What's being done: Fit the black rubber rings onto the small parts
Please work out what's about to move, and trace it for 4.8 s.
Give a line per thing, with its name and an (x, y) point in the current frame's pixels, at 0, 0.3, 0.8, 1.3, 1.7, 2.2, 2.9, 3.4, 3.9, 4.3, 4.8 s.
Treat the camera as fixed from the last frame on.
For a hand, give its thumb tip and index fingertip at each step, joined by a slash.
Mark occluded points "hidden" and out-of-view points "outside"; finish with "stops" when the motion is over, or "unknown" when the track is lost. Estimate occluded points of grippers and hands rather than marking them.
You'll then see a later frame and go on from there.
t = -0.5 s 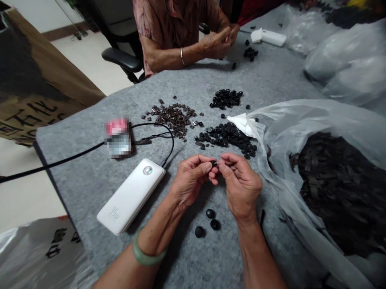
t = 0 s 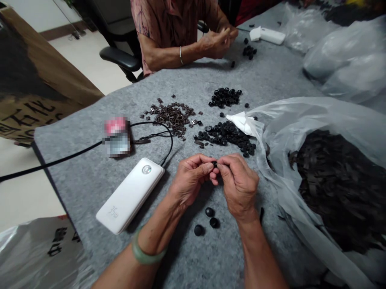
small black plastic part: (215, 165) (215, 164) (214, 159) (213, 160) (215, 166) (213, 162) (210, 159) (205, 156) (203, 156) (203, 155) (211, 160)
black rubber ring: hidden hidden hidden hidden hidden hidden hidden hidden hidden (218, 102) (226, 157)
round black cap piece: hidden hidden hidden (248, 154) (244, 159) (224, 163) (230, 159) (212, 154) stops
left hand: (220, 165)/(215, 164) (221, 165)/(216, 164) (220, 160)/(213, 159) (218, 161)/(213, 159) (221, 166)/(216, 163) (217, 163)/(213, 159) (216, 159)/(212, 158) (207, 153)/(206, 156) (204, 150)/(207, 157) (205, 151)/(207, 156) (214, 159)/(213, 159)
right hand: (223, 163)/(217, 164) (224, 163)/(218, 165) (248, 157)/(240, 153) (248, 158)/(243, 157) (246, 159)/(242, 158) (224, 162)/(222, 159) (230, 160)/(228, 158) (233, 122)/(227, 122) (220, 106)/(218, 105) (218, 103)/(217, 107) (229, 154)/(228, 156)

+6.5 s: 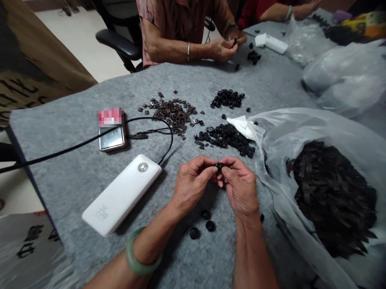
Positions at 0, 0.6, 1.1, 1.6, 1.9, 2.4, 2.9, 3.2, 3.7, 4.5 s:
left hand: (221, 167)/(221, 168) (221, 168)/(221, 170) (222, 170)/(216, 168) (223, 170)/(214, 167) (221, 170)/(213, 172) (220, 168)/(216, 169) (219, 169)/(216, 170) (221, 168)/(215, 169) (220, 166)/(218, 160) (220, 167)/(225, 156)

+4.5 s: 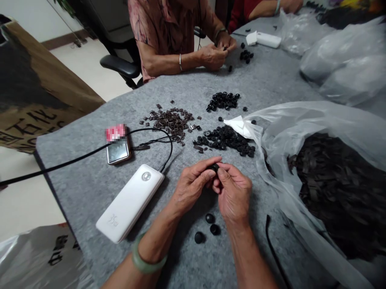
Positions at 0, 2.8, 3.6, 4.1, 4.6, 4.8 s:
left hand: (217, 170)/(222, 159) (216, 172)/(212, 171) (215, 172)/(214, 172) stops

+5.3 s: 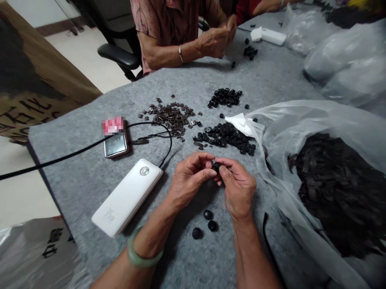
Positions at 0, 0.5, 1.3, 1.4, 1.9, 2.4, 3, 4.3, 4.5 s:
black rubber ring: (217, 166) (215, 167) (216, 169) (216, 170) (218, 172) (219, 168) (224, 167) (223, 168) (222, 169)
left hand: (219, 171)/(214, 161) (219, 174)/(212, 166) (217, 170)/(215, 166) (216, 170)/(216, 166) (222, 172)/(214, 170) (223, 170)/(214, 169) (222, 170)/(215, 171) (222, 171)/(218, 173) (222, 171)/(218, 172)
right hand: (220, 167)/(215, 162) (215, 173)/(214, 166) (217, 173)/(215, 168) (219, 171)/(216, 169) (219, 173)/(216, 168) (220, 166)/(219, 166) (225, 164)/(222, 165) (223, 168)/(222, 166) (222, 168)/(221, 166)

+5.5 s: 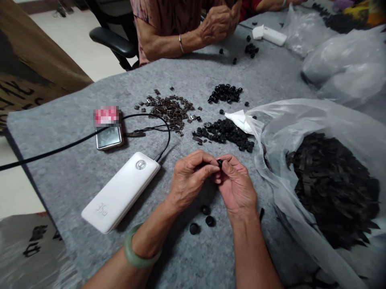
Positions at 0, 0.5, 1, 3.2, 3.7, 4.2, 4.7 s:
small black plastic part: (220, 164) (217, 163) (217, 162) (211, 167) (216, 166) (216, 167) (215, 163)
black rubber ring: (220, 164) (218, 163) (218, 162) (212, 167) (217, 167) (218, 167) (216, 164)
left hand: (223, 166)/(218, 170) (220, 164)/(215, 167) (221, 161)/(214, 168) (217, 166)/(214, 171) (221, 162)/(216, 177) (222, 165)/(214, 179) (219, 163)/(212, 172)
right hand: (222, 161)/(220, 161) (220, 159)/(217, 163) (220, 157)/(216, 164) (210, 172)/(209, 164) (216, 171)/(214, 161) (216, 172)/(214, 161) (216, 167)/(213, 157)

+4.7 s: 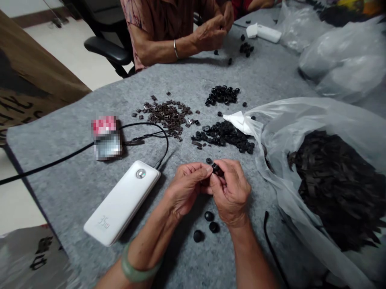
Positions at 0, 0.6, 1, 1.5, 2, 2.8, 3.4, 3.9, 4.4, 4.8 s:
left hand: (220, 169)/(213, 178) (222, 170)/(211, 179) (223, 171)/(220, 180) (227, 174)/(221, 180) (220, 171)/(208, 182) (220, 169)/(209, 180) (225, 169)/(224, 176) (221, 169)/(220, 179) (220, 170)/(220, 173) (221, 171)/(221, 173)

